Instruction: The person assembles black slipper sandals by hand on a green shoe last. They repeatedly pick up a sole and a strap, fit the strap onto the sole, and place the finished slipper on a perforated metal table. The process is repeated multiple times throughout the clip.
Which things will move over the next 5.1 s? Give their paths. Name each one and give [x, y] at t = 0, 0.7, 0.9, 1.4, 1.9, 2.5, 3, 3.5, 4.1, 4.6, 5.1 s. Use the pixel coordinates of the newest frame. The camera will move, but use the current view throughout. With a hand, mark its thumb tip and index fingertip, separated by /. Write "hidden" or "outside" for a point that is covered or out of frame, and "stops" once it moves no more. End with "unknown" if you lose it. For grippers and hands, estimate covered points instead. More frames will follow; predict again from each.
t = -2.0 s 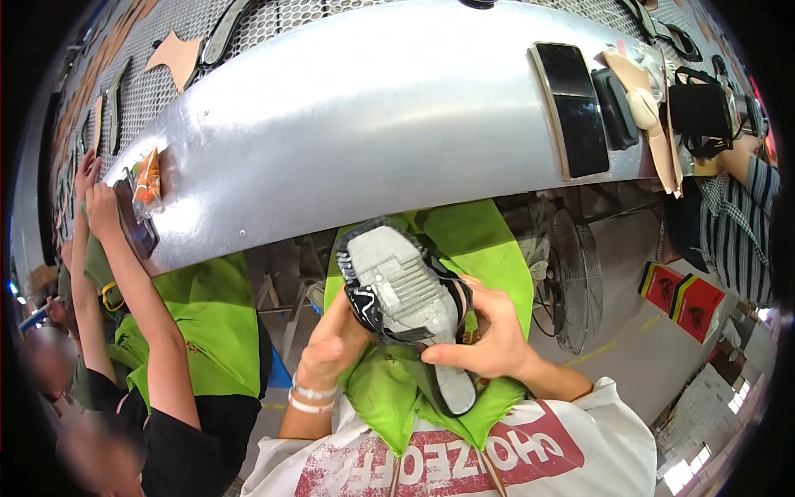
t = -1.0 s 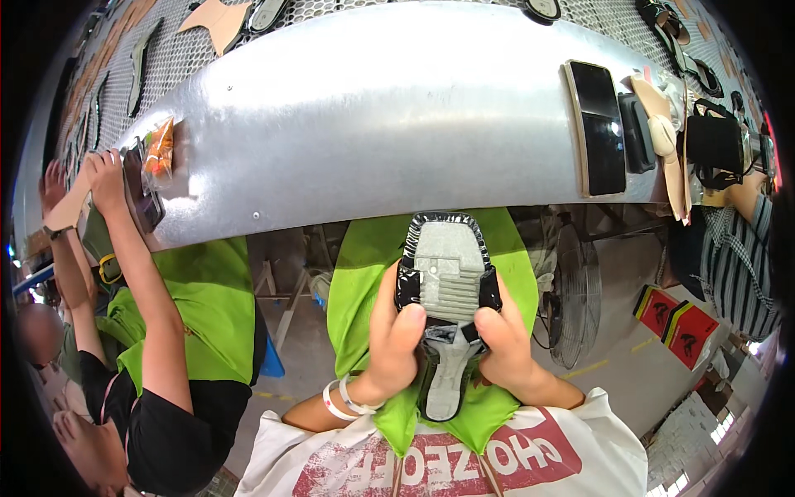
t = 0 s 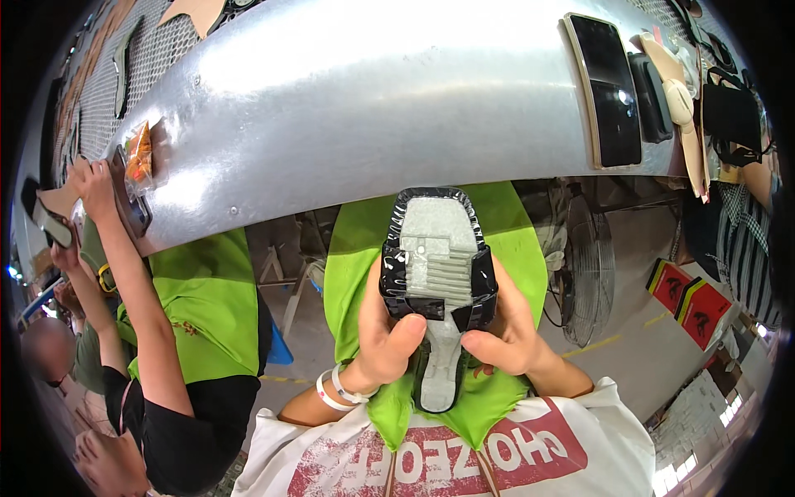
green shoe last: hidden hidden hidden hidden [443, 340] [449, 291] [433, 276] [276, 108] [252, 108] stops
black slipper sandal: [439, 288] [450, 289] [448, 291] [451, 289] [465, 292] [492, 244] hidden hidden hidden hidden hidden
black buckle strap with beige lining: [199, 11] [199, 11] [199, 11] [199, 11] [199, 11] [199, 11] [199, 11] [199, 11] outside outside [151, 30]
black and grey sandal sole: [123, 65] [123, 65] [123, 65] [123, 65] [123, 65] [123, 65] [123, 65] [123, 65] [123, 65] [123, 65] [138, 14]
left hand: [419, 321]/[410, 247] [439, 339]/[412, 240] [438, 348]/[413, 244] [444, 345]/[415, 238] [455, 360]/[426, 238] [469, 334]/[467, 258] [428, 346]/[393, 283] [277, 166]/[221, 124] [218, 4]/outside [192, 4]/outside [166, 37]/[137, 42]
right hand: [463, 343]/[460, 242] [468, 349]/[473, 242] [466, 354]/[469, 246] [471, 354]/[475, 240] [505, 285]/[489, 247] [525, 325]/[509, 192] unknown

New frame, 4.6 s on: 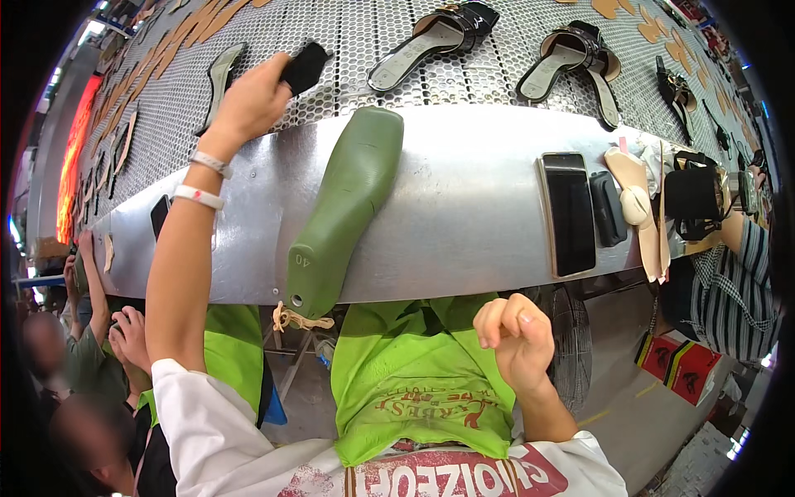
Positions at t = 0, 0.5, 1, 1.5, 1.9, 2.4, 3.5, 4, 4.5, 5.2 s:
green shoe last: [345, 209] [345, 209] [345, 209] [345, 209] [345, 209] [345, 209] [376, 368] [323, 376] stops
black buckle strap with beige lining: [298, 71] [226, 85] [244, 128] [419, 370] [228, 380] [258, 243] [319, 329] [246, 375] [344, 379] [359, 365]
black and grey sandal sole: [220, 82] [230, 64] [347, 30] [490, 289] [492, 333] [459, 298] [373, 296] [330, 300] stops
left hand: [280, 84]/[283, 68] [239, 99]/[208, 89] [267, 178]/[279, 111] [422, 389]/[403, 347] [238, 362]/[194, 329] [284, 282]/[258, 260] [349, 349]/[338, 341] [239, 409]/[245, 363] [308, 369]/[300, 357] [317, 330]/[325, 331]
right hand: [527, 309]/[514, 338] [484, 327]/[475, 350] [467, 329]/[427, 288] [466, 378]/[425, 305] [448, 419]/[430, 363] [418, 379]/[427, 281] [388, 371]/[362, 355] [339, 428]/[326, 413] [411, 371]/[416, 364] [401, 328]/[396, 325]

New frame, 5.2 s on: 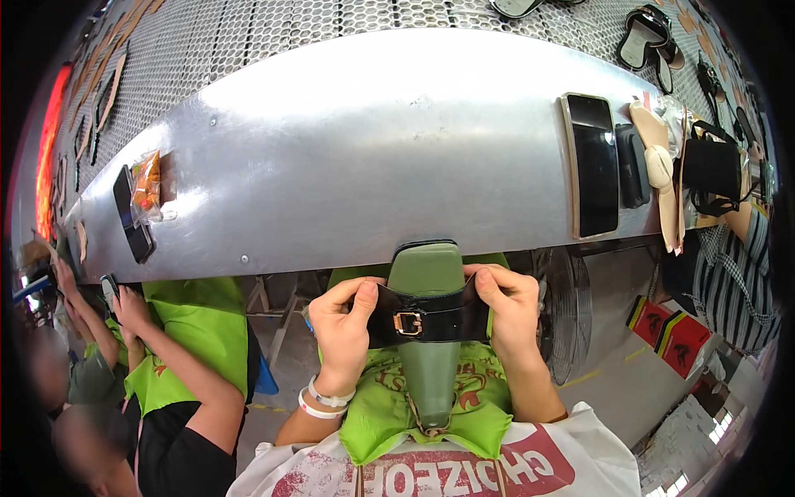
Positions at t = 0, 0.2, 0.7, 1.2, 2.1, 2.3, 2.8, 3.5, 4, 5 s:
green shoe last: [429, 342] [429, 342] [438, 421] [428, 433] [416, 442] [412, 422] [471, 410] [456, 425] [438, 413] [434, 403]
black buckle strap with beige lining: [422, 319] [421, 317] [430, 402] [463, 416] [451, 427] [437, 417] [471, 379] [460, 394] [447, 368] [424, 369]
black and grey sandal sole: [425, 244] [425, 244] [426, 369] [431, 388] [423, 393] [418, 378] [495, 327] [480, 359] [474, 339] [428, 329]
left hand: [373, 282]/[378, 282] [374, 280]/[381, 283] [341, 328]/[363, 338] [378, 335]/[401, 347] [385, 339]/[402, 350] [383, 324]/[399, 340] [453, 350]/[441, 349] [453, 373]/[444, 355] [393, 383]/[414, 343] [408, 388]/[415, 353]
right hand: [474, 273]/[464, 271] [470, 273]/[457, 276] [448, 372]/[450, 367] [462, 378]/[459, 368] [446, 412]/[443, 388] [443, 423]/[468, 391] [522, 341]/[514, 297] [494, 375]/[497, 328] [506, 360]/[471, 309] [418, 351]/[440, 318]

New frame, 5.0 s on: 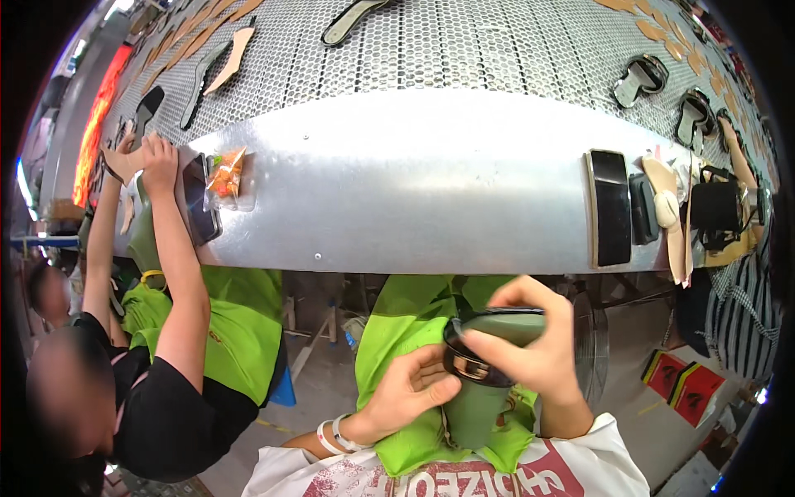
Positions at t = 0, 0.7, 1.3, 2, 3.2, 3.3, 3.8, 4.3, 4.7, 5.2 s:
green shoe last: [482, 385] [420, 404] [420, 405] hidden hidden hidden hidden hidden [457, 381] [456, 327]
black buckle strap with beige lining: [472, 362] [420, 359] [437, 376] [474, 370] [477, 358] [479, 358] [479, 362] [482, 359] [484, 349] [506, 331]
black and grey sandal sole: [484, 317] [395, 330] [450, 354] [471, 351] [475, 352] [477, 352] [478, 353] [480, 353] [499, 340] [515, 291]
left hand: [455, 381]/[459, 357] [417, 396]/[439, 343] [400, 364]/[428, 320] [439, 342]/[454, 313] [461, 367]/[451, 311] [461, 367]/[452, 310] [463, 387]/[456, 312] [474, 402]/[454, 312] [472, 400]/[501, 346] [470, 386]/[441, 323]
right hand: [473, 337]/[492, 311] [459, 366]/[459, 373] [466, 402]/[470, 345] [503, 356]/[488, 316] [484, 384]/[496, 319] [487, 383]/[496, 317] [482, 401]/[503, 318] [502, 366]/[502, 316] [529, 371]/[527, 296] [513, 334]/[515, 219]

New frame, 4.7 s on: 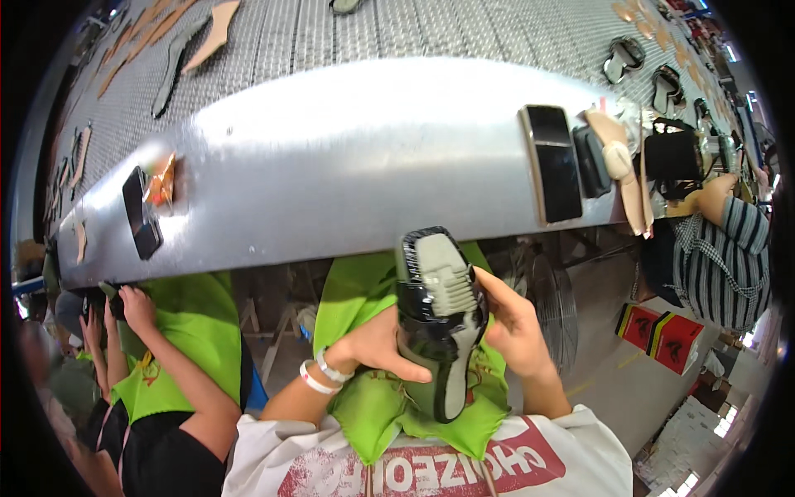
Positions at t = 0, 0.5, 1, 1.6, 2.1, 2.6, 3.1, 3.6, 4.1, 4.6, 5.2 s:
green shoe last: [416, 358] [401, 301] [301, 275] [275, 164] [275, 164] [275, 164] [275, 164] [263, 138] [371, 278] [341, 329] [265, 322]
black buckle strap with beige lining: [432, 321] [436, 283] [592, 39] stops
black and grey sandal sole: [450, 311] [446, 254] [556, 24] stops
black buckle strap with beige lining: [215, 35] [215, 35] [215, 35] [215, 35] outside [421, 248] [272, 331] [187, 200] [324, 357] [285, 286] [327, 364]
black and grey sandal sole: [174, 65] [174, 65] [174, 65] [174, 65] [203, 20] [359, 256] [415, 293] [370, 257] [372, 169] [339, 248] [285, 249]
left hand: [431, 376]/[454, 317] [420, 361]/[378, 297] [313, 321]/[264, 284] [241, 44]/[216, 44] [218, 37]/[207, 45] [378, 322]/[358, 295] [287, 349]/[276, 351] [235, 243]/[209, 220] [315, 374]/[302, 339] [319, 313]/[305, 305] [315, 397]/[299, 335]
right hand: [482, 339]/[475, 262] [441, 298]/[442, 178] [574, 39]/[584, 34] [403, 195]/[413, 198] [381, 191]/[389, 202] [478, 278]/[352, 196] [420, 278]/[383, 258] [382, 282]/[365, 230] [367, 292]/[339, 263] [355, 326]/[328, 318] [349, 352]/[354, 336]

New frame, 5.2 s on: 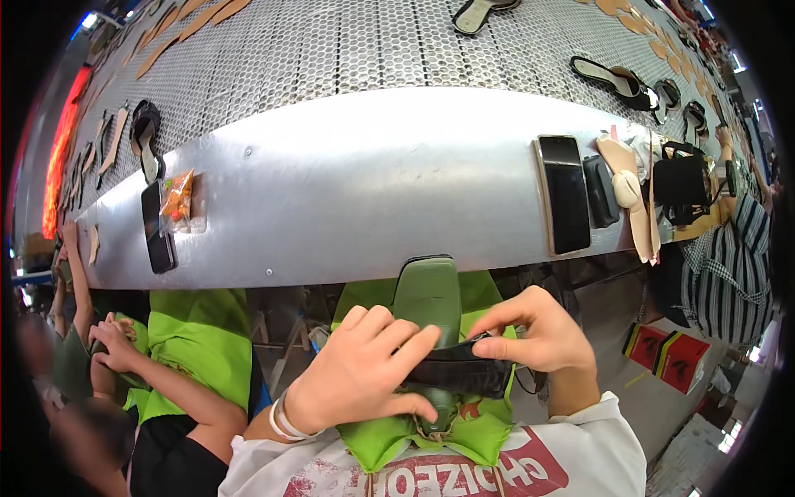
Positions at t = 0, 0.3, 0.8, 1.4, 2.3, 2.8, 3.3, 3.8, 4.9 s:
green shoe last: [429, 323] [429, 323] [429, 323] [429, 323] [427, 424] [436, 401] [427, 410] [429, 410] [442, 416]
black buckle strap with beige lining: [445, 368] [420, 352] [414, 335] [414, 327] [440, 415] [432, 381] [417, 386] [421, 384] [451, 377]
black and grey sandal sole: [427, 258] [427, 258] [427, 258] [427, 258] [395, 377] [463, 332] [459, 340] [462, 339] [488, 345]
left hand: [436, 400]/[428, 341] [379, 351]/[364, 337] [369, 313]/[370, 308] [369, 300]/[377, 303] [367, 336]/[383, 350] [414, 347]/[405, 348] [422, 358]/[406, 357] [429, 382]/[421, 352] [441, 386]/[447, 384]
right hand: [479, 353]/[475, 339] [487, 332]/[490, 329] [470, 309]/[472, 297] [455, 291]/[445, 293] [412, 399]/[426, 385] [485, 353]/[472, 322] [459, 351]/[470, 327] [467, 351]/[458, 320] [522, 360]/[503, 338]

